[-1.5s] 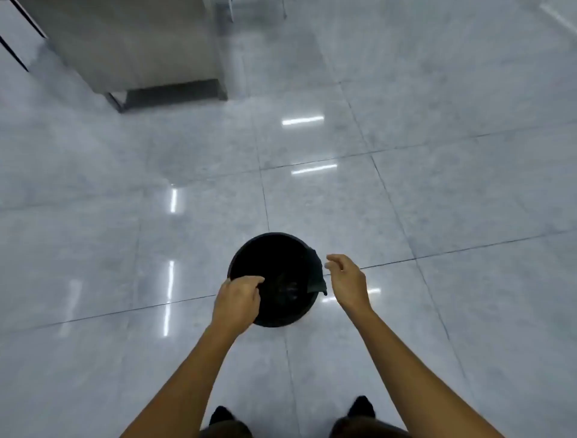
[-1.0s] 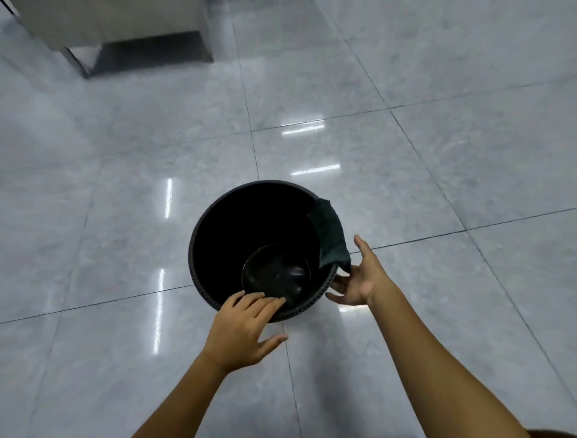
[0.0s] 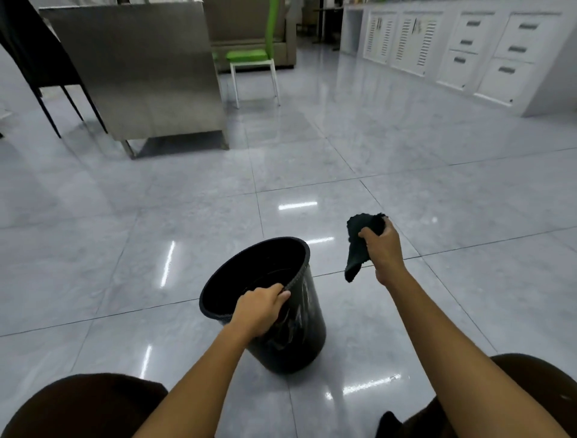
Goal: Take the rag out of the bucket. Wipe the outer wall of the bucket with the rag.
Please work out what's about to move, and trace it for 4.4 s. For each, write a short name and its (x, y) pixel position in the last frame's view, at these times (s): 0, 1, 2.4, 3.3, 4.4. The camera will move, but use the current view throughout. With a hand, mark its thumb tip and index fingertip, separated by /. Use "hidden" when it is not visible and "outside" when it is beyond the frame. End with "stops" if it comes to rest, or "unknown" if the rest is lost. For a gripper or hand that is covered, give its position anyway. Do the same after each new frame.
black plastic bucket: (270, 303) (263, 317) (271, 314) (261, 332) (275, 317)
dark green rag: (360, 240) (281, 267) (301, 254) (301, 298) (305, 260)
left hand: (288, 288)/(277, 298) (262, 261)/(260, 281) (277, 273)/(267, 293) (266, 260)/(264, 281) (282, 271)/(271, 295)
right hand: (361, 232)/(367, 219) (275, 272)/(283, 260) (298, 256)/(291, 263) (296, 295)/(293, 295) (298, 260)/(295, 264)

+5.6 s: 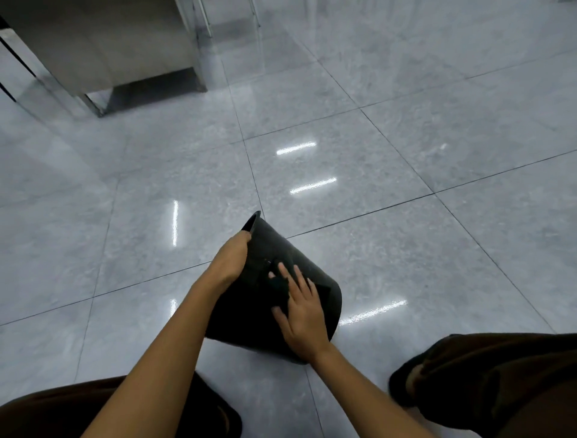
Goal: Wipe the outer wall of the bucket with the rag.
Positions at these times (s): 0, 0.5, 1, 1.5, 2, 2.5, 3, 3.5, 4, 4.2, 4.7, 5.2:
black plastic bucket: (266, 296) (263, 297) (259, 302) (262, 298) (269, 295) (278, 273) (278, 276) (274, 284) (275, 288) (275, 286) (272, 292) (269, 293)
dark green rag: (284, 284) (291, 221) (284, 228) (307, 265) (318, 292) (305, 229) (304, 263) (304, 232) (295, 228) (338, 265) (303, 249) (289, 275)
left hand: (249, 231)/(263, 245) (262, 237)/(261, 263) (251, 243)/(250, 267) (253, 235)/(255, 261) (261, 226)/(259, 254) (280, 243)/(272, 268) (273, 212)/(282, 231) (266, 241)/(263, 266) (269, 242)/(267, 265) (267, 243)/(268, 267) (255, 258)/(262, 274) (270, 222)/(268, 251)
right hand: (273, 301)/(274, 269) (286, 223)/(282, 237) (278, 231)/(278, 240) (298, 273)/(304, 259) (307, 301)/(318, 276) (298, 236)/(300, 225) (296, 273)/(302, 242) (299, 238)/(296, 241) (290, 235)/(288, 233) (336, 265)/(331, 273) (297, 259)/(300, 243) (276, 284)/(284, 252)

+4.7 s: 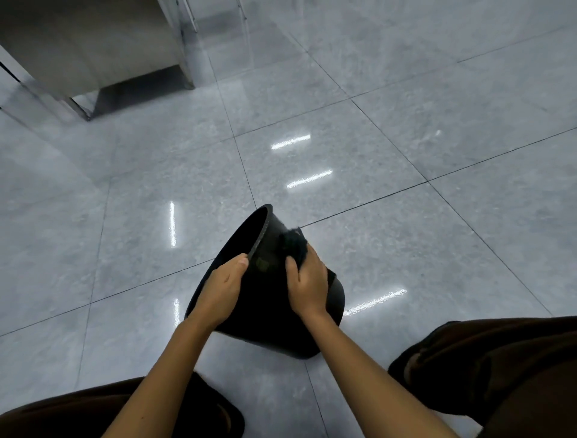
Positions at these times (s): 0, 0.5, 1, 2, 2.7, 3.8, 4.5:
black plastic bucket: (264, 291) (262, 292) (262, 275) (262, 286) (269, 276) (268, 279) (262, 288)
dark green rag: (295, 246) (282, 273) (290, 227) (279, 249) (288, 211) (294, 254) (333, 260)
left hand: (245, 258)/(254, 273) (259, 220)/(259, 249) (264, 236)/(260, 264) (240, 259)/(255, 270) (254, 246)/(247, 269) (264, 227)/(264, 255) (251, 256)/(245, 281)
right hand: (289, 256)/(292, 240) (269, 282)/(275, 250) (278, 238)/(281, 223) (273, 262)/(280, 235) (282, 216)/(281, 218) (285, 266)/(292, 237) (331, 262)/(327, 273)

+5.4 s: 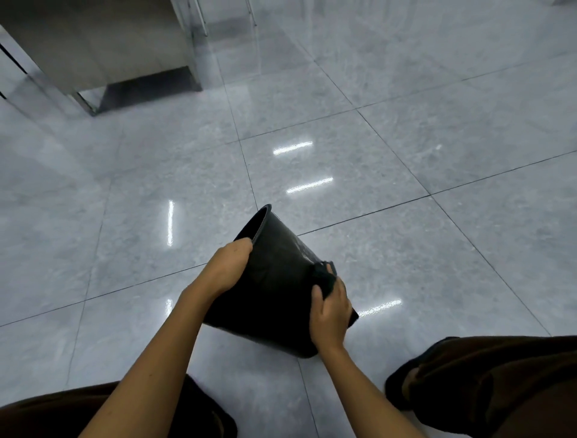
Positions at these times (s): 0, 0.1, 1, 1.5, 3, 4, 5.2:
black plastic bucket: (270, 287) (274, 288) (270, 296) (275, 298) (282, 297) (280, 299) (273, 306)
dark green rag: (324, 278) (324, 277) (280, 225) (326, 268) (306, 226) (318, 249) (295, 257)
left hand: (246, 244)/(250, 257) (251, 232)/(265, 244) (250, 256)/(253, 276) (277, 226)/(281, 238) (281, 250)/(275, 274) (281, 239)/(278, 269) (277, 245)/(276, 273)
right hand: (318, 284)/(325, 266) (321, 285)/(327, 268) (273, 227)/(270, 236) (324, 271)/(323, 270) (302, 228)/(296, 235) (315, 252)/(314, 250) (286, 264)/(289, 242)

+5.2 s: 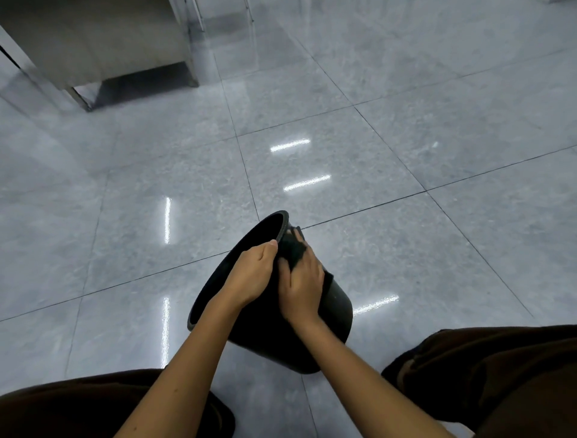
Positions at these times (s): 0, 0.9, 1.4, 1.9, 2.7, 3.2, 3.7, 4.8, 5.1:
black plastic bucket: (270, 298) (277, 286) (276, 294) (275, 294) (281, 293) (272, 299) (269, 305) (270, 296) (270, 298)
dark green rag: (292, 250) (297, 249) (295, 268) (290, 251) (313, 235) (303, 261) (315, 265) (296, 242) (306, 241)
left hand: (275, 238)/(273, 266) (265, 251)/(263, 275) (268, 229)/(271, 254) (274, 233)/(291, 247) (296, 243)/(298, 273) (277, 230)/(280, 251) (272, 252)/(262, 279) (270, 241)/(268, 267) (274, 251)/(267, 275)
right hand: (283, 257)/(286, 236) (290, 256)/(295, 233) (286, 278)/(289, 252) (281, 261)/(286, 236) (309, 239)/(303, 238) (296, 266)/(299, 246) (313, 269)/(308, 271) (289, 247)/(291, 238) (301, 247)/(296, 248)

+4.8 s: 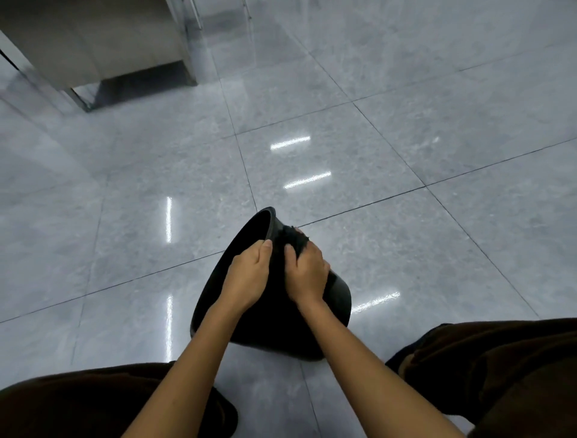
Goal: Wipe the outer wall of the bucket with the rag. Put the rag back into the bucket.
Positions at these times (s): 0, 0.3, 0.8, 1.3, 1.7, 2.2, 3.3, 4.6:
black plastic bucket: (269, 294) (269, 295) (273, 296) (277, 295) (273, 298) (254, 230) stops
dark green rag: (294, 240) (304, 239) (304, 234) (306, 226) (342, 285) (354, 274) (319, 234) (314, 203)
left hand: (267, 239)/(267, 265) (272, 249)/(266, 273) (282, 245)/(275, 271) (286, 242)/(280, 268) (281, 263)/(276, 260) (284, 249)/(280, 238) (290, 224)/(285, 231) (294, 207)/(297, 194)
right hand: (288, 245)/(290, 236) (299, 244)/(294, 246) (295, 240)/(292, 234) (300, 230)/(295, 232) (341, 283)/(338, 294) (373, 255)/(360, 252) (336, 215)/(339, 202) (334, 194)/(336, 175)

